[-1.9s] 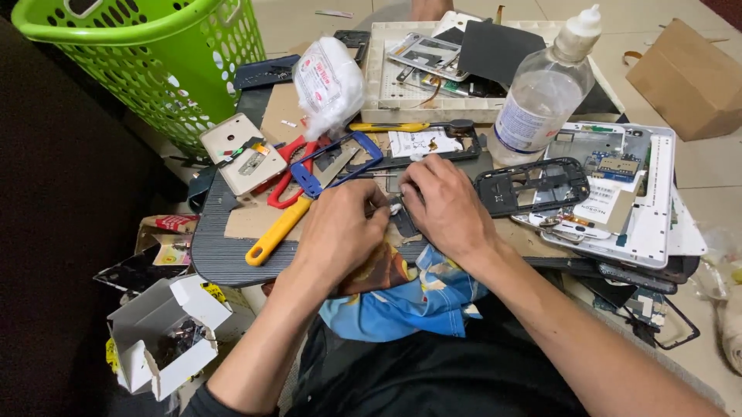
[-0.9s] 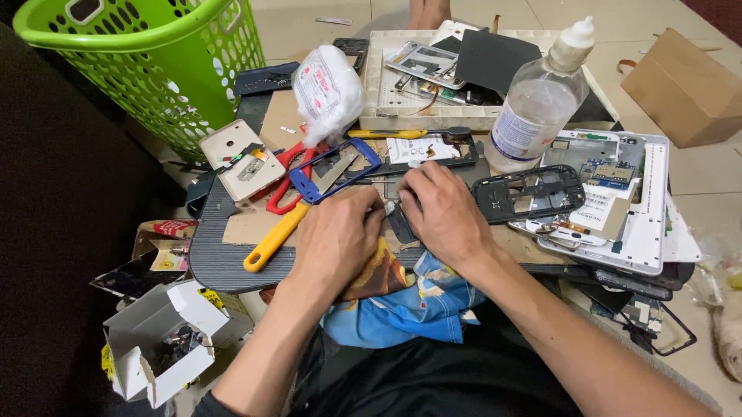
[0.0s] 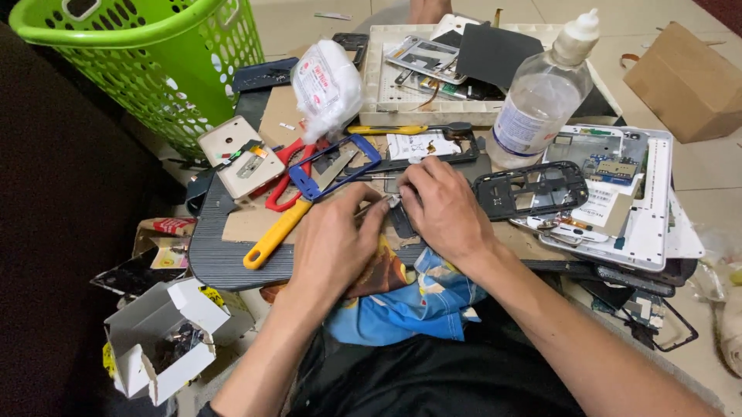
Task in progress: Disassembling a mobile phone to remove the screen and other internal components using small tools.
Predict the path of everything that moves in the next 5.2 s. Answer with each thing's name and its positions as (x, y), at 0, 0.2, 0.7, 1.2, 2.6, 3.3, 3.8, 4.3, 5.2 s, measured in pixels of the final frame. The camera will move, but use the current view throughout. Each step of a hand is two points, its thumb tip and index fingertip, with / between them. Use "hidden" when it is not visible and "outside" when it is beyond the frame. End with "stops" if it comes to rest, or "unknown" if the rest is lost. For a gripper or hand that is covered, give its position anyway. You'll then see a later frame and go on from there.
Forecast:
left hand: (382, 209)/(378, 203) (382, 209)/(380, 203) (391, 214)/(387, 214) (388, 222)/(383, 224) (392, 208)/(387, 215) (396, 220)/(393, 228) (390, 208)/(389, 211) (392, 208)/(387, 210) (385, 209)/(380, 210)

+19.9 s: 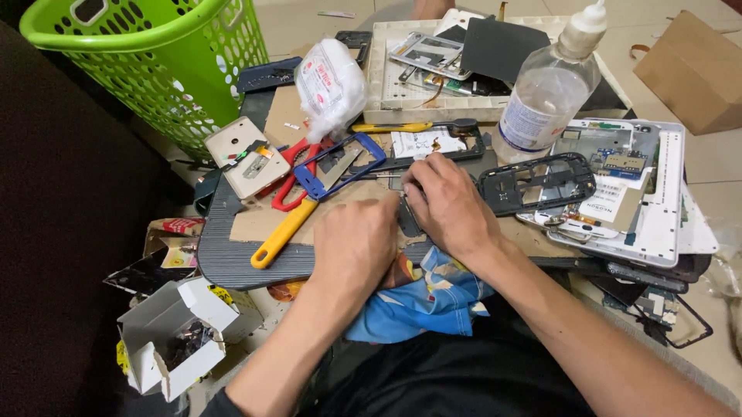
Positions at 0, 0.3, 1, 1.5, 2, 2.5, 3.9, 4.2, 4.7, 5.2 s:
left hand: (387, 215)/(384, 217) (384, 221)/(385, 218) (384, 216)/(391, 211) (386, 214)/(389, 209) (389, 216)/(393, 210) (392, 220)/(400, 214) (391, 207)/(392, 206) (392, 204)/(392, 205) (398, 223)/(394, 223) (393, 225)/(394, 225)

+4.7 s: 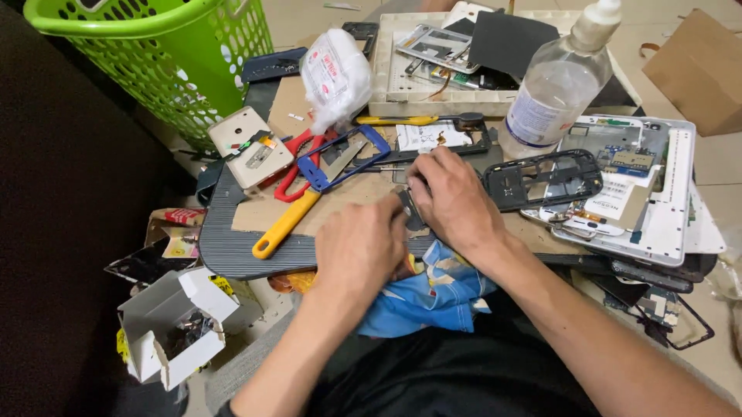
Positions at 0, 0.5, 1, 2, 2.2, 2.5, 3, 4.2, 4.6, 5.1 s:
phone touchscreen glass with dark border: (414, 213) (414, 213) (411, 213) (412, 212) (411, 213) (412, 213) (413, 212) (413, 198) (405, 214) (432, 223)
small metal tool with cotton tip: hidden hidden hidden hidden hidden hidden hidden (364, 195) (369, 181) (346, 182)
left hand: (400, 217)/(396, 217) (395, 219)/(396, 219) (390, 208)/(387, 209) (395, 224)/(392, 227) (390, 208)/(389, 213) (394, 209)/(389, 213) (396, 216)/(389, 218) (355, 200)/(358, 196) (369, 180)/(368, 179) (351, 196)/(355, 175)
right hand: (412, 180)/(414, 177) (411, 180)/(413, 178) (411, 181)/(413, 179) (411, 180)/(415, 177) (410, 182)/(412, 180) (411, 181)/(413, 179) (412, 177)/(413, 177) (436, 159)/(426, 147) (426, 186)/(417, 171) (433, 183)/(428, 174)

